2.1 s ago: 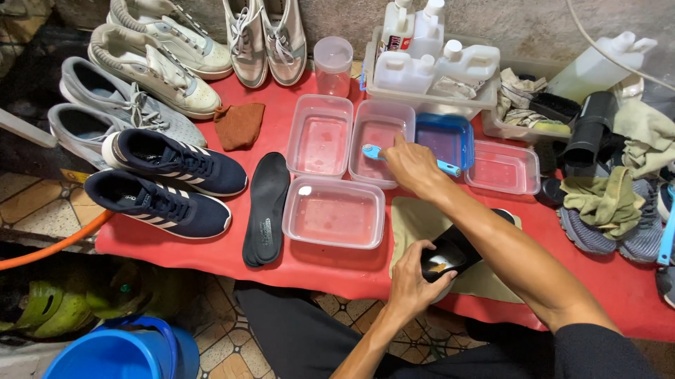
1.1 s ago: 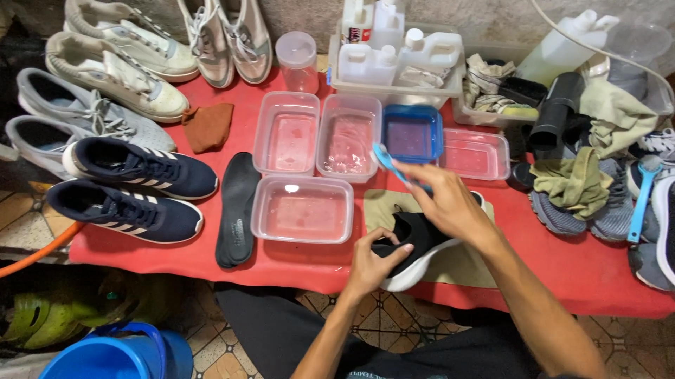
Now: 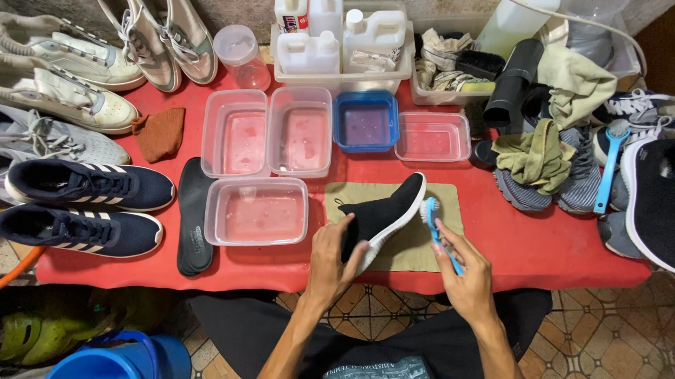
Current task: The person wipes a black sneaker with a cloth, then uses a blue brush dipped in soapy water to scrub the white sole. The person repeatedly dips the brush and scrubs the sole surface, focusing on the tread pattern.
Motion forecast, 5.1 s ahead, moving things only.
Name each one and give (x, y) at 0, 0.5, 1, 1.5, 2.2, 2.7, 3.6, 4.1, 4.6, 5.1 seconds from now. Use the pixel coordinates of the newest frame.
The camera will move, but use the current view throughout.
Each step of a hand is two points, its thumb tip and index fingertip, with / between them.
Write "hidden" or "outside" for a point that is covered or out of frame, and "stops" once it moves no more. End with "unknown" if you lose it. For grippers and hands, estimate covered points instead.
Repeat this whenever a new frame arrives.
black sneaker with white sole: (384, 219) (383, 222) (388, 233) (382, 225) (370, 238) (363, 240) (374, 224) (373, 227) stops
blue scrub brush: (439, 234) (453, 231) (446, 234) (429, 236) (319, 166) (334, 145) (362, 256) (397, 228) (413, 214) (407, 214)
left hand: (366, 243)/(352, 216) (373, 268)/(362, 232) (372, 258)/(361, 232) (386, 276)/(357, 230) (368, 270)/(341, 231) stops
right hand: (437, 249)/(437, 222) (450, 250)/(457, 224) (446, 254)/(450, 229) (433, 253)/(432, 229) (331, 178)/(326, 167) (319, 152)/(320, 152) (379, 271)/(360, 260) (408, 250)/(393, 234) (421, 232)/(410, 217) (415, 232)/(404, 216)

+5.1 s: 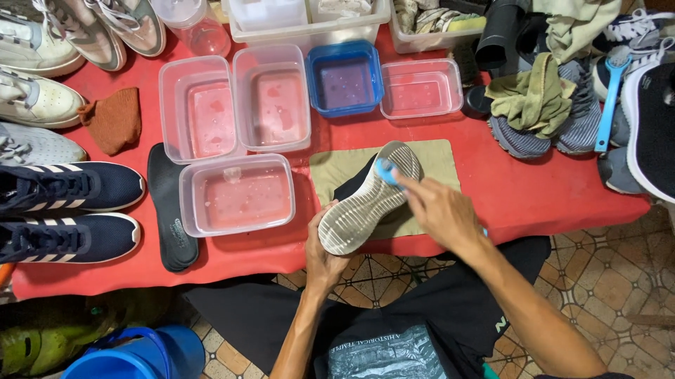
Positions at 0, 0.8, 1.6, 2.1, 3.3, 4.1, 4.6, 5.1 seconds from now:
blue scrub brush: (399, 179) (427, 176) (385, 226) (369, 221) (401, 164) (379, 204) (289, 108) (271, 102)
left hand: (363, 244)/(330, 209) (363, 243)/(330, 208) (360, 245)/(328, 207) (366, 245)/(333, 210) (365, 244)/(333, 209) (360, 246)/(332, 210) (369, 253)/(342, 200) (366, 241)/(343, 188)
right hand: (409, 197)/(395, 182) (430, 189)/(423, 171) (392, 247)/(386, 219) (383, 246)/(367, 224) (408, 182)/(398, 163) (391, 222)/(377, 209) (297, 118)/(286, 114) (283, 110)/(272, 101)

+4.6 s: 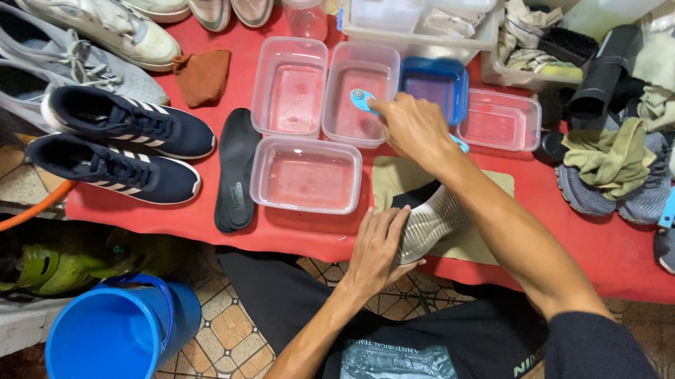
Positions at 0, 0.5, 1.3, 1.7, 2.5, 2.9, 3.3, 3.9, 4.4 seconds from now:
black sneaker with white sole: (428, 219) (432, 215) (438, 204) (440, 205) stops
blue scrub brush: (378, 107) (369, 97) (440, 216) (489, 194) (461, 224) (433, 239) (460, 215) (480, 191) (468, 203)
left hand: (417, 264)/(408, 207) (421, 252)/(418, 195) (413, 248)/(395, 188) (414, 252)/(401, 190) (420, 252)/(406, 190) (422, 251)/(410, 191) (418, 253)/(410, 195) (420, 256)/(415, 203) (416, 257)/(417, 206)
right hand: (383, 118)/(371, 112) (380, 107)/(369, 96) (457, 237)/(442, 213) (490, 210)/(485, 191) (469, 248)/(462, 223) (443, 265)/(429, 237) (462, 239)/(453, 214) (483, 210)/(476, 188) (480, 230)/(462, 204)

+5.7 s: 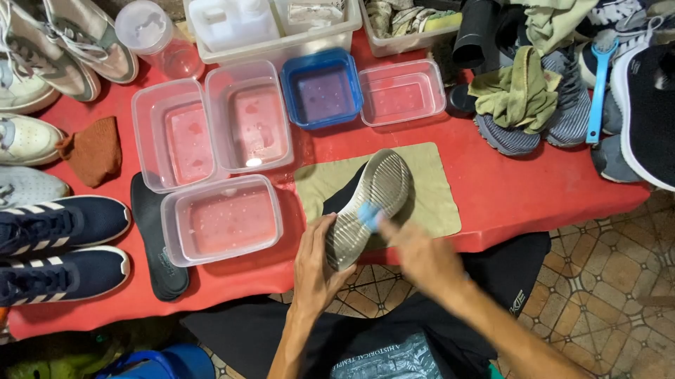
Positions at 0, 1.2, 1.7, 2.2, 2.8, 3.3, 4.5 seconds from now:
blue scrub brush: (379, 223) (409, 191) (412, 190) (386, 224) (404, 208) (388, 198) (254, 131)
right hand: (397, 237)/(378, 220) (416, 207)/(410, 180) (420, 206)/(420, 178) (398, 235)/(387, 218) (413, 225)/(409, 197) (399, 214)/(390, 185) (263, 139)/(255, 136)

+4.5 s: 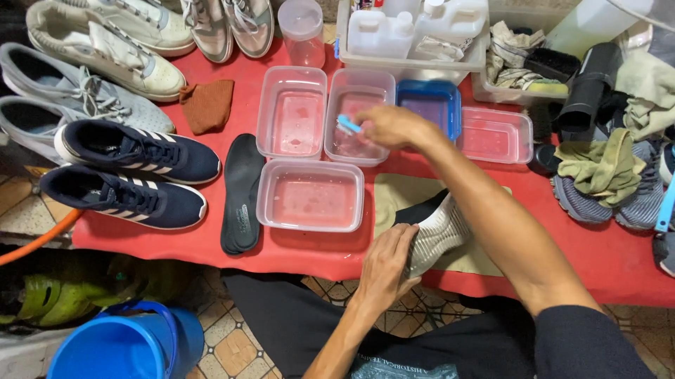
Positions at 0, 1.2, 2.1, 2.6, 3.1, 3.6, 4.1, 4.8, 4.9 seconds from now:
black sneaker with white sole: (436, 228) (447, 219) (449, 222) (445, 223) (446, 221) (445, 220) (447, 220) (441, 223) (442, 224)
blue scrub brush: (358, 128) (457, 220) (487, 197) (488, 196) (462, 220) (448, 227) (456, 230) (471, 197) (467, 202)
left hand: (418, 278)/(416, 227) (431, 264)/(426, 220) stops
right hand: (365, 137)/(354, 133) (460, 237)/(450, 224) (486, 207)/(474, 194) (473, 235)/(455, 221) (487, 227)/(476, 206) (457, 250)/(446, 223) (463, 254)/(450, 230) (473, 212)/(470, 190) (468, 229)/(462, 201)

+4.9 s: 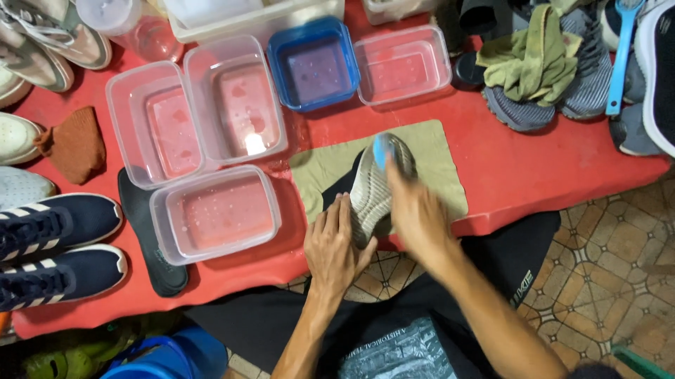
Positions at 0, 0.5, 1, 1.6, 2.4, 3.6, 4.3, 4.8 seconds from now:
blue scrub brush: (385, 159) (388, 202) (392, 141) (397, 182) (415, 177) (245, 117) (403, 156) (395, 165)
left hand: (371, 237)/(346, 197) (372, 239)/(344, 198) (383, 223)/(350, 181) (380, 221)/(351, 182) (381, 223)/(352, 181) (383, 222)/(347, 182) (380, 225)/(350, 182) (380, 220)/(352, 180)
right hand: (394, 189)/(381, 157) (398, 233)/(386, 201) (397, 166)/(391, 140) (402, 204)/(394, 182) (421, 189)/(409, 177) (248, 125)/(251, 121) (412, 175)/(402, 152) (409, 188)/(394, 169)

